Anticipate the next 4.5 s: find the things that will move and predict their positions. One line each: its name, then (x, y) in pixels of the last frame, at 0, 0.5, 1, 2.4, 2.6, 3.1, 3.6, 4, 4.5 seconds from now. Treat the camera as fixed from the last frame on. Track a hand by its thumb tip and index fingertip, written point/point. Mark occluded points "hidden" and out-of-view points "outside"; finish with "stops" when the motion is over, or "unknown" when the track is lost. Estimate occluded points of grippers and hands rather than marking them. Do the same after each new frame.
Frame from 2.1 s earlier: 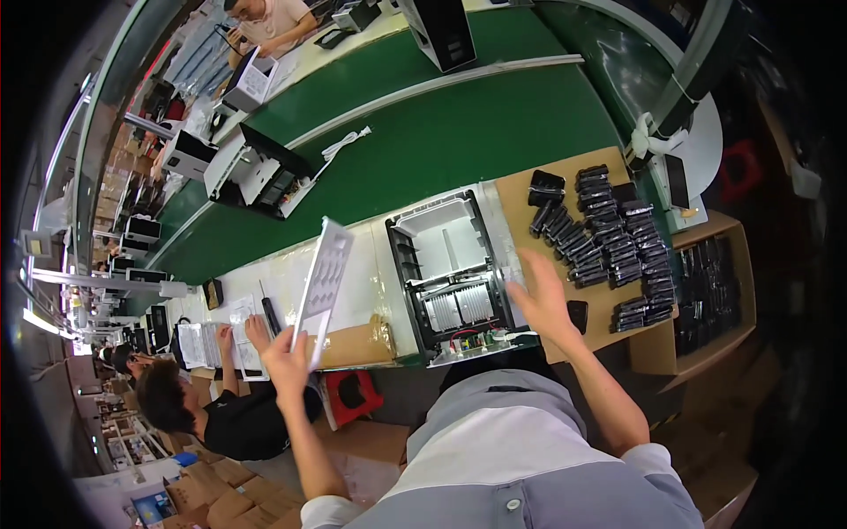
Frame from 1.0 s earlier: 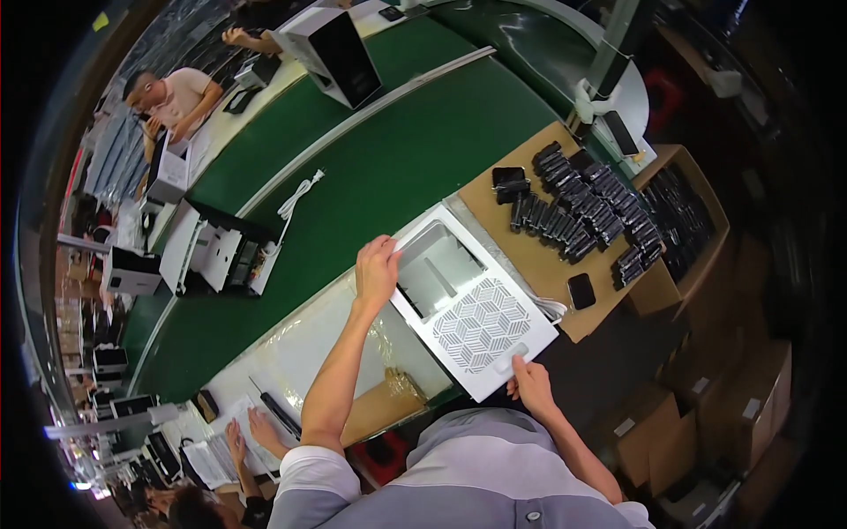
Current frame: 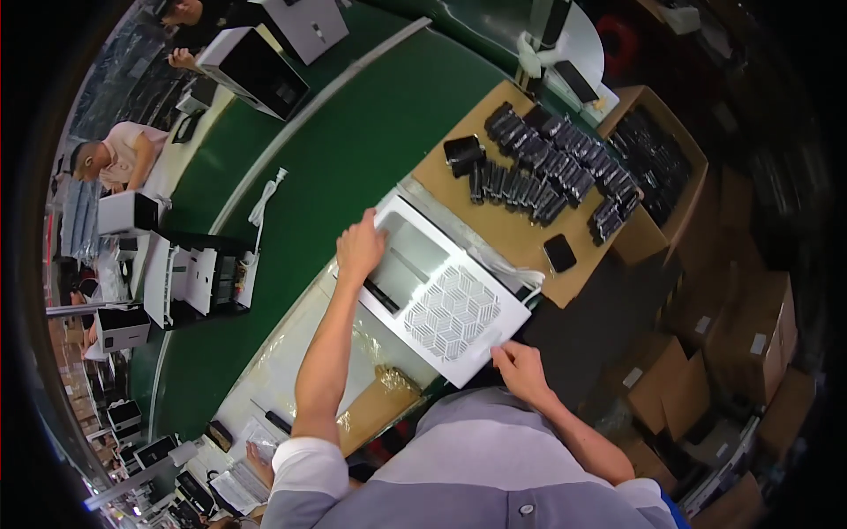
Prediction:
white and black appliance body: (431, 288) (431, 288) (429, 293) (386, 317) stops
black OWAAE control panel: (560, 253) (560, 253) (560, 253) (590, 281) (585, 296) (574, 306) (576, 308) (581, 321) (586, 339)
left hand: (384, 233)/(374, 211) (384, 230)/(371, 216) (379, 234)/(366, 214) (326, 325)/(318, 314) (461, 332)/(448, 298) (549, 309)/(541, 287) (536, 309)/(532, 296) (536, 331)/(533, 320) (547, 344)/(548, 321)
right hand: (492, 354)/(495, 369) (412, 378)/(397, 338) (452, 347)/(452, 299) (615, 274)/(595, 271) (617, 279)/(587, 274) (588, 281)/(579, 272) (599, 277)/(592, 274) (616, 287)/(616, 289) (600, 315)/(595, 296)

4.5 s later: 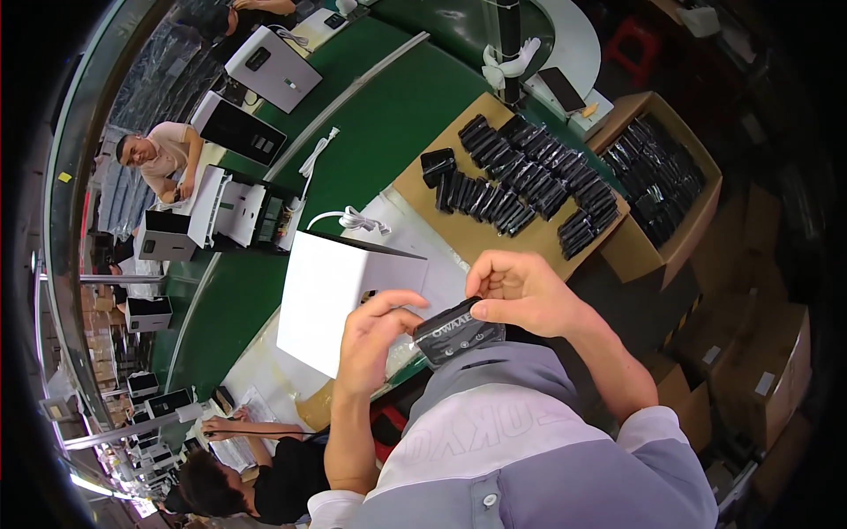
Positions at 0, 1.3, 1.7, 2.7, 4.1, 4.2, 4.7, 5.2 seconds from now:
white and black appliance body: (344, 299) (344, 299) (344, 299) (344, 299) (349, 319) stops
black OWAAE control panel: (458, 333) (433, 303) (444, 310) (439, 301) (380, 308) (378, 308) (376, 305) (375, 300)
left hand: (407, 327)/(418, 309) (416, 316)/(415, 310) (425, 322)/(424, 316) (413, 331)/(402, 309) (307, 297)/(299, 282) (309, 298)/(300, 282) stops
right hand: (474, 313)/(472, 294) (451, 327)/(462, 338) (463, 301)/(471, 311) (452, 304)/(455, 306) (378, 304)/(392, 311) stops

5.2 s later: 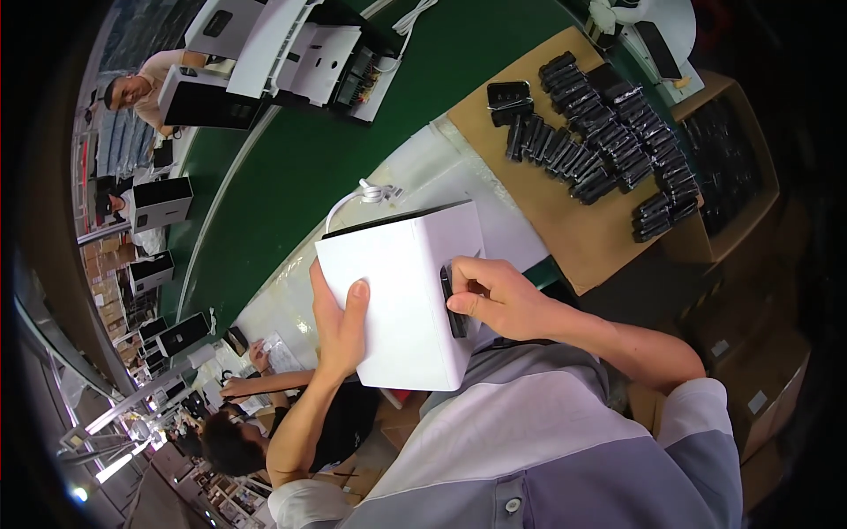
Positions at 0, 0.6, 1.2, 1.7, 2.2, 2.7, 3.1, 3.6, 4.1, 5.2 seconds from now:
white and black appliance body: (400, 296) (402, 292) (402, 289) (406, 289) (404, 286) (415, 280) (354, 260) (245, 91) outside outside
black OWAAE control panel: (454, 300) (457, 294) (447, 289) (445, 288) (443, 281) (455, 280) (409, 262) hidden hidden hidden
white and black appliance body: (318, 60) (318, 60) (318, 60) (318, 60) (318, 60) (318, 60) (318, 60) (318, 60) (318, 60) outside
left hand: (362, 279)/(338, 250) (359, 276)/(344, 248) (353, 277)/(337, 249) (351, 275)/(337, 248) (347, 279)/(337, 254) (356, 302)/(350, 292) (310, 264)/(316, 258) (213, 79)/(216, 83) outside outside
right hand: (450, 304)/(469, 300) (461, 307)/(477, 308) (464, 328)/(470, 321) (467, 206)/(473, 167) (477, 245)/(484, 219) (499, 219)/(492, 209) (477, 166)/(482, 157) (466, 209)/(470, 179) (464, 215)/(468, 187) (462, 175)/(453, 162)

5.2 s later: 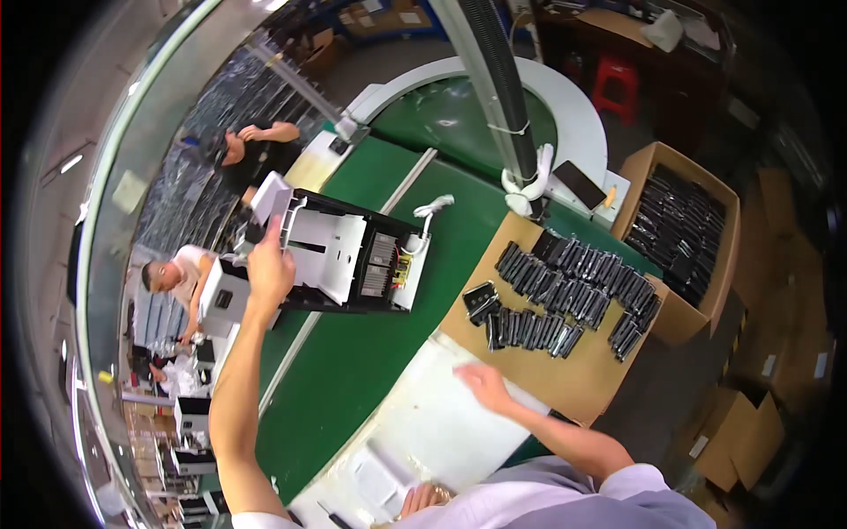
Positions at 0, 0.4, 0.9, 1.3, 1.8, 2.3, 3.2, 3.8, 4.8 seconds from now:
white and black appliance body: (347, 255) (352, 446) (446, 418) stops
white power cord: (431, 208) (454, 331) (503, 374) (509, 378) (506, 390) stops
white vented cover panel: (381, 479) (381, 479) (381, 479) (381, 479) (389, 492) (389, 504) (438, 441) (430, 429) (430, 428)
left hand: (280, 256)/(276, 222) (266, 422)/(260, 386) (398, 375)/(407, 355) (395, 460)/(387, 462) (428, 479)/(417, 482) outside/(345, 524) (389, 392)/(384, 383) (395, 377)/(390, 363) (408, 362)/(403, 351)
right hand: (461, 368)/(453, 359) (433, 325)/(434, 333) (506, 389)/(508, 376) (533, 378)/(534, 371) (560, 392)/(557, 383) (483, 431)/(468, 384) (525, 449)/(521, 468) (502, 463)/(504, 478) (512, 450)/(515, 460)

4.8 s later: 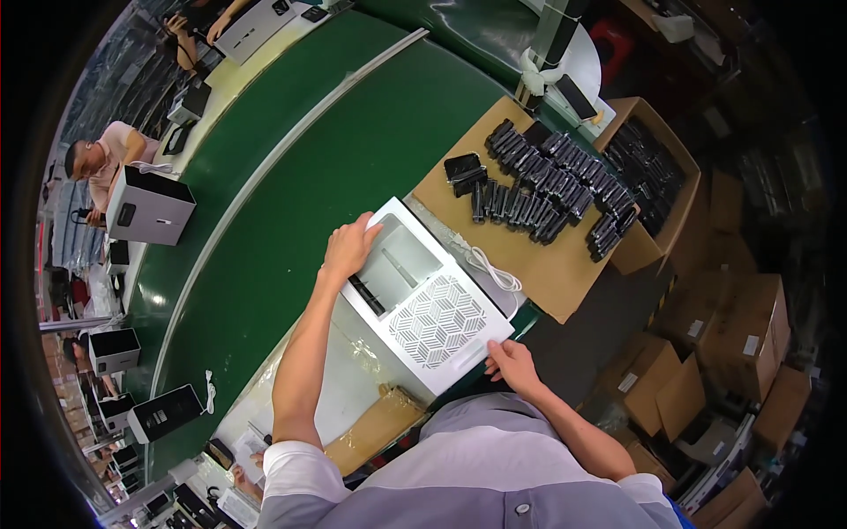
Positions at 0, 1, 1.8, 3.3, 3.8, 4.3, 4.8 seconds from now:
white vented cover panel: (421, 298) (452, 318) (510, 295) hidden hidden hidden hidden
black OWAAE control panel: hidden hidden hidden (540, 285) (538, 308) (541, 313) (527, 312)
black OWAAE control panel: hidden hidden hidden (604, 280) (588, 254) (619, 264) (619, 264)
left hand: (379, 226)/(370, 216) (380, 230)/(366, 220) (467, 360)/(454, 358) (537, 288)/(534, 291) (518, 314)/(520, 313) (526, 319)/(525, 323) (514, 314)/(511, 322)
right hand: (490, 343)/(489, 357) (430, 358)/(426, 319) (543, 229)/(538, 233) (576, 287)/(572, 295) (551, 270)/(542, 268) (549, 307)/(538, 308) (540, 312)/(522, 295)

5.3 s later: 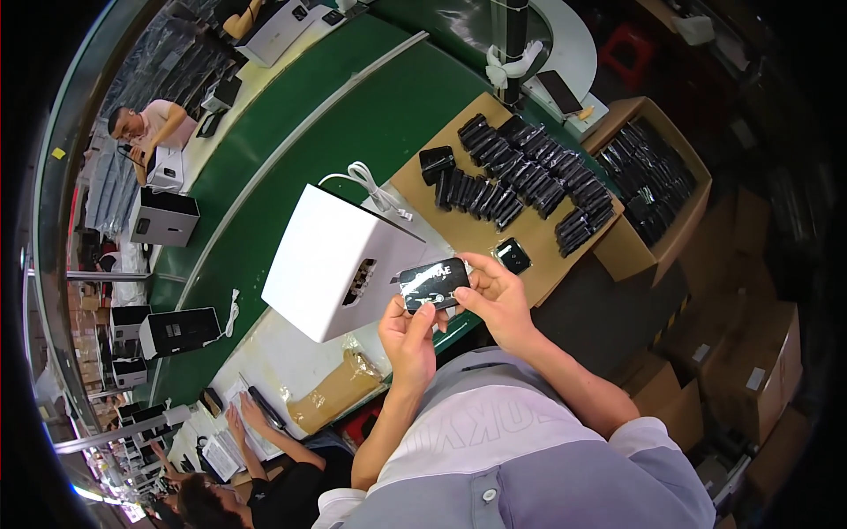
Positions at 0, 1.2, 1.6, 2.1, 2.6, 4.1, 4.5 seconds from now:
white and black appliance body: (337, 262) (337, 262) (337, 262) (337, 262) (337, 262) (360, 284) (356, 282)
black OWAAE control panel: (435, 284) (453, 313) (448, 303) (432, 275) (439, 275) (413, 282) (399, 278)
left hand: (424, 303)/(421, 299) (410, 309)/(406, 285) (415, 300)/(414, 278) (411, 299)/(410, 290) (425, 318)/(435, 309) (317, 277)/(290, 256) (325, 271)/(303, 252)
right hand: (458, 291)/(457, 260) (494, 287)/(496, 283) (488, 285)/(487, 281) (494, 243)/(482, 236) (454, 263)/(458, 274) (411, 270)/(423, 280) (392, 264)/(407, 276)

